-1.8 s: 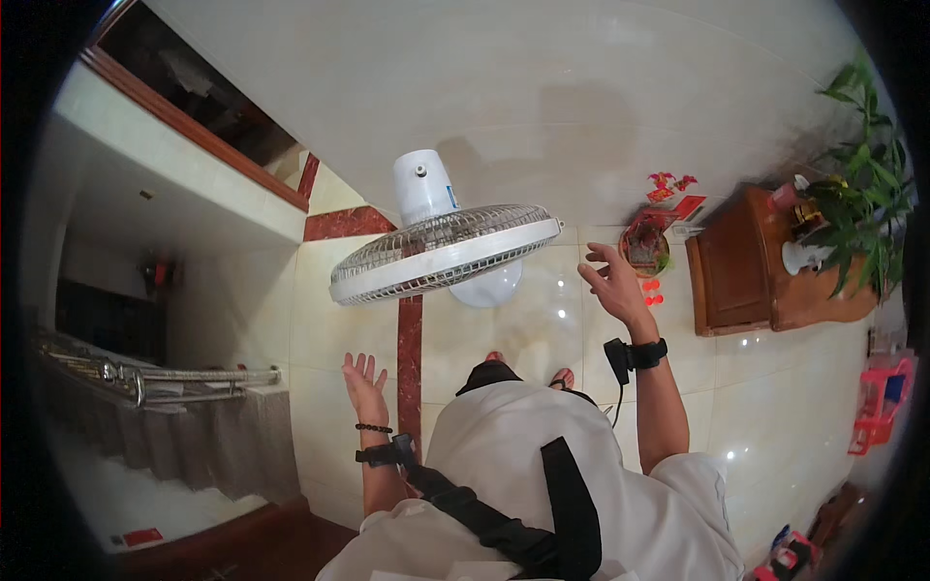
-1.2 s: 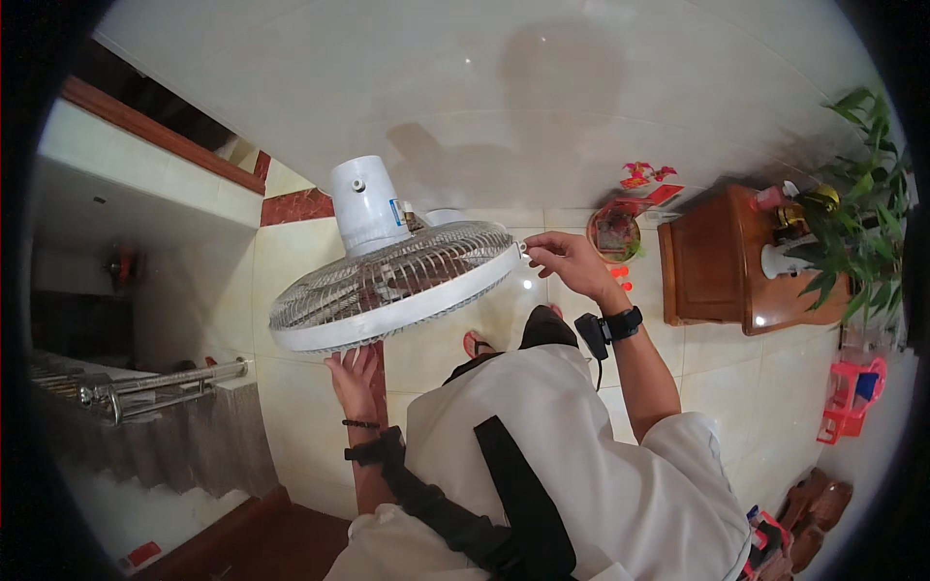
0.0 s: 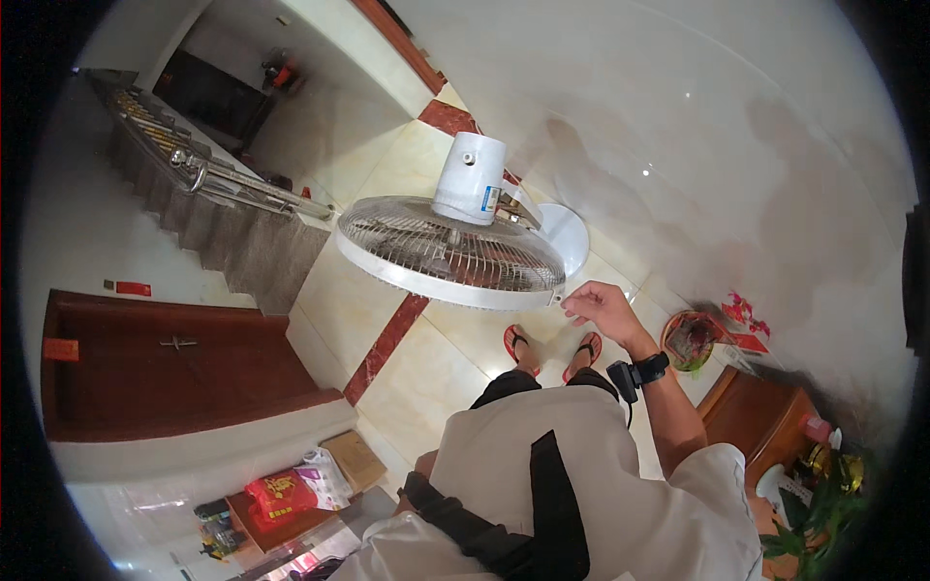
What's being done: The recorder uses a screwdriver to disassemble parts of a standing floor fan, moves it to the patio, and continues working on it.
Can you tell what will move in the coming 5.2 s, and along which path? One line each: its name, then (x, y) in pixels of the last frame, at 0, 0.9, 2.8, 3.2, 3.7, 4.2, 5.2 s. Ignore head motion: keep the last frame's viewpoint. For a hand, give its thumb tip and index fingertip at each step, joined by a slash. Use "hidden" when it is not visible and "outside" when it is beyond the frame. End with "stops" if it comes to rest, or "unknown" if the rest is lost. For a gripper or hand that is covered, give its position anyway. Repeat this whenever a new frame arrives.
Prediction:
left hand: (450, 452)/(448, 443) (448, 402)/(441, 405) (428, 454)/(427, 452) (472, 471)/(470, 467) (457, 481)/(457, 482) (470, 420)/(468, 417) (455, 399)/(454, 396)
right hand: (571, 305)/(570, 304) (582, 478)/(578, 482) (527, 560)/(527, 557) (532, 571)/(531, 567) (536, 579)/(539, 578) (598, 531)/(590, 530) (629, 420)/(632, 419)

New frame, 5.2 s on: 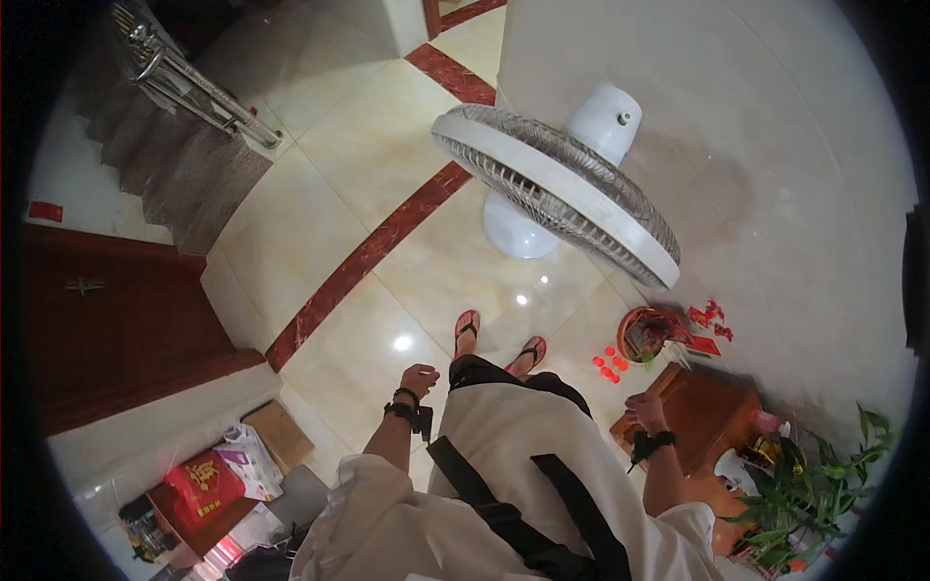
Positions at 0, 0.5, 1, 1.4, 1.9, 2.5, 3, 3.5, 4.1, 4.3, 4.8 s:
left hand: (437, 375)/(432, 371) (411, 355)/(407, 352) (400, 352)/(398, 349) (409, 342)/(403, 338) (397, 329)/(395, 325) (371, 324)/(370, 325) (379, 332)/(378, 332) (385, 346)/(385, 347) (381, 343)/(381, 343) (379, 346)/(380, 346) (381, 336)/(381, 338)
right hand: (627, 401)/(628, 401) (599, 408)/(599, 408) (591, 389)/(591, 390) (584, 371)/(584, 370) (591, 374)/(596, 373) (536, 336)/(545, 336) (521, 343)/(526, 344) (518, 349)/(524, 349) (513, 349)/(517, 349) (511, 346)/(516, 346) (524, 329)/(533, 325)

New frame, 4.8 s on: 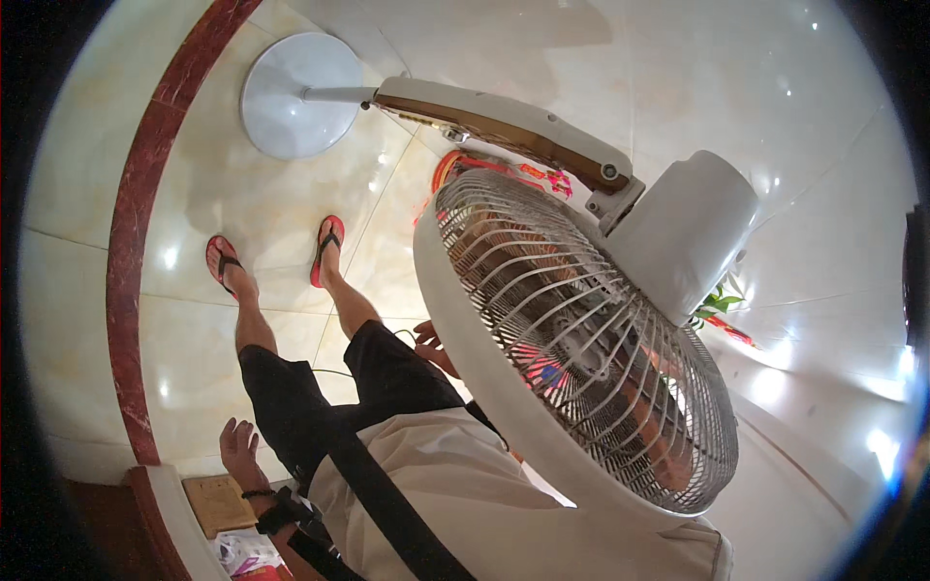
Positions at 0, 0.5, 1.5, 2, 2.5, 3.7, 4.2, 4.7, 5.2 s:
left hand: (240, 429)/(233, 419) (233, 429)/(225, 419) (215, 432)/(206, 419) (211, 415)/(205, 404) (298, 408)/(285, 398) (301, 447)/(280, 435) (292, 454)/(273, 443) (287, 454)/(269, 442) (267, 456)/(260, 445)
right hand: (419, 348)/(420, 330) (426, 354)/(427, 336) (442, 376)/(440, 359) (453, 383)/(451, 367) (451, 345)/(448, 327) (425, 384)/(420, 364) (423, 383)/(418, 364) (430, 379)/(427, 359) (439, 384)/(437, 375)

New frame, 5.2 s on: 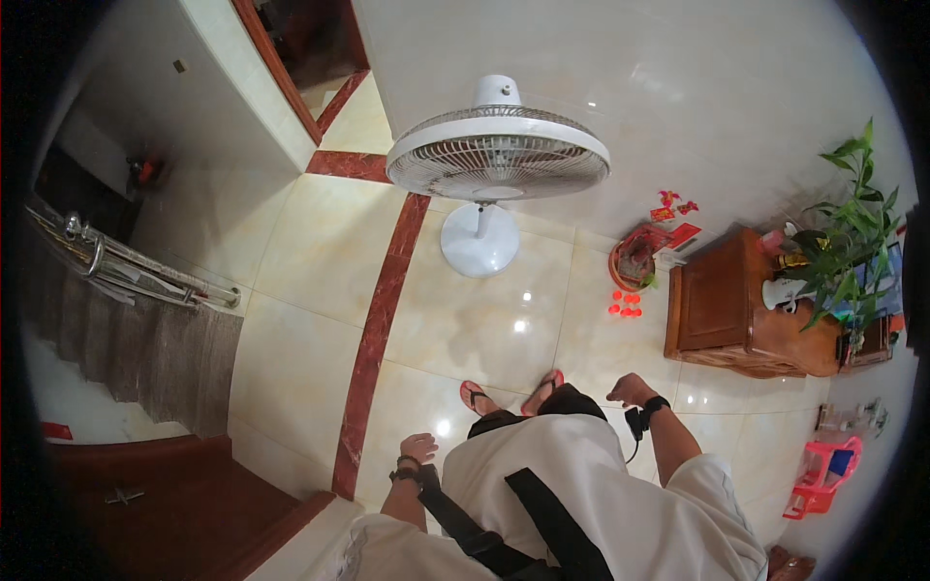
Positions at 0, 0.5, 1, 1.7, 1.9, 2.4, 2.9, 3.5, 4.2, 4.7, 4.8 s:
left hand: (427, 442)/(427, 439) (468, 427)/(460, 428) (525, 436)/(507, 437) (628, 392)/(613, 394) (649, 397)/(634, 397) (720, 425)/(711, 423) (769, 405)/(766, 403) (809, 394)/(806, 388) (824, 354)/(823, 347) stops
right hand: (606, 400)/(607, 395) (629, 440)/(627, 441) (644, 502)/(636, 505) (673, 504)/(670, 501) (677, 509)/(674, 510) (711, 523)/(708, 524) (756, 503)/(754, 504) (806, 452)/(804, 453) (817, 376)/(815, 371) (812, 368)/(812, 366) (814, 369)/(813, 368)

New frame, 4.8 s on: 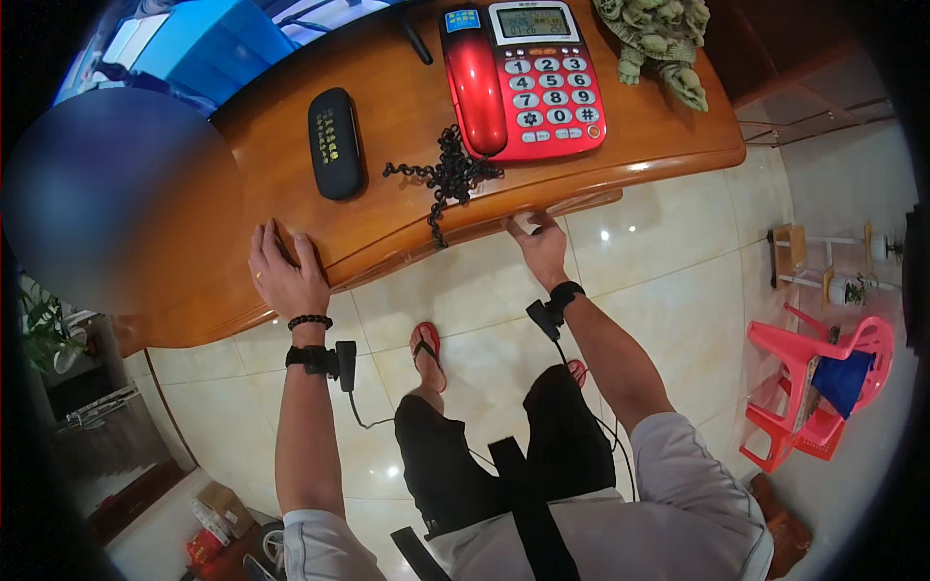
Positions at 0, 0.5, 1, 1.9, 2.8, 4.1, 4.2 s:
wooden cabinet door: (565, 206) (628, 240) (682, 234) (632, 268) stops
left hand: (297, 237)/(270, 225) (292, 232)/(266, 221) (250, 227)/(238, 211) (230, 231)/(223, 210) (256, 226)/(247, 207) stops
right hand: (510, 225)/(529, 215) (585, 304)/(593, 291) (680, 302)/(690, 293) (624, 124)/(633, 115) (620, 116)/(624, 97) (610, 130)/(615, 117) (614, 134)/(619, 120)

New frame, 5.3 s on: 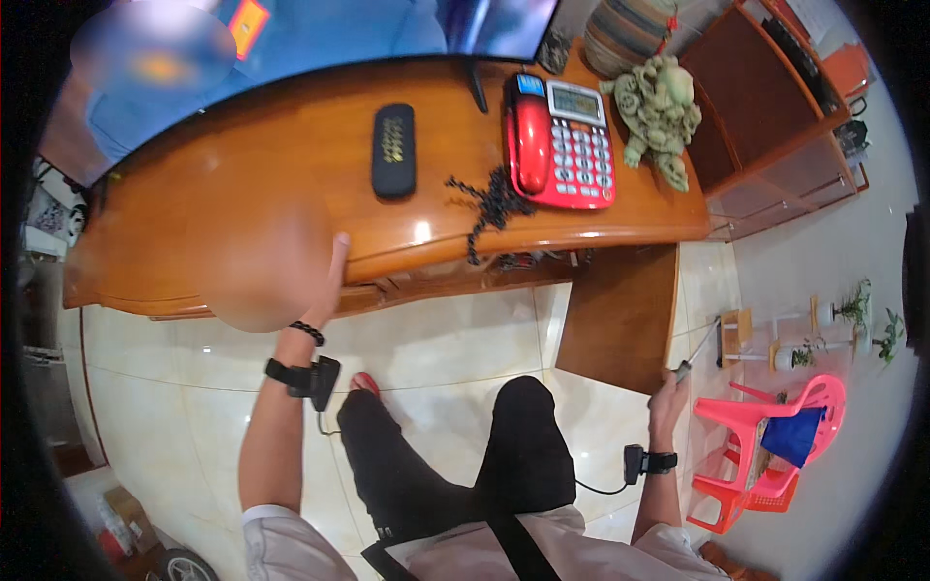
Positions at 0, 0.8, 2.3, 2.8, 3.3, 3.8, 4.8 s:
gray-handled screwdriver: (689, 363) (580, 286) (104, 424) hidden hidden hidden hidden
wooden cabinet door: (622, 315) (570, 251) hidden hidden hidden hidden hidden
left hand: (338, 241)/(304, 211) (285, 487)/(266, 471) (120, 515)/(127, 518) unknown
right hand: (666, 373)/(666, 372) (572, 279)/(563, 279) (109, 428)/(102, 414) unknown

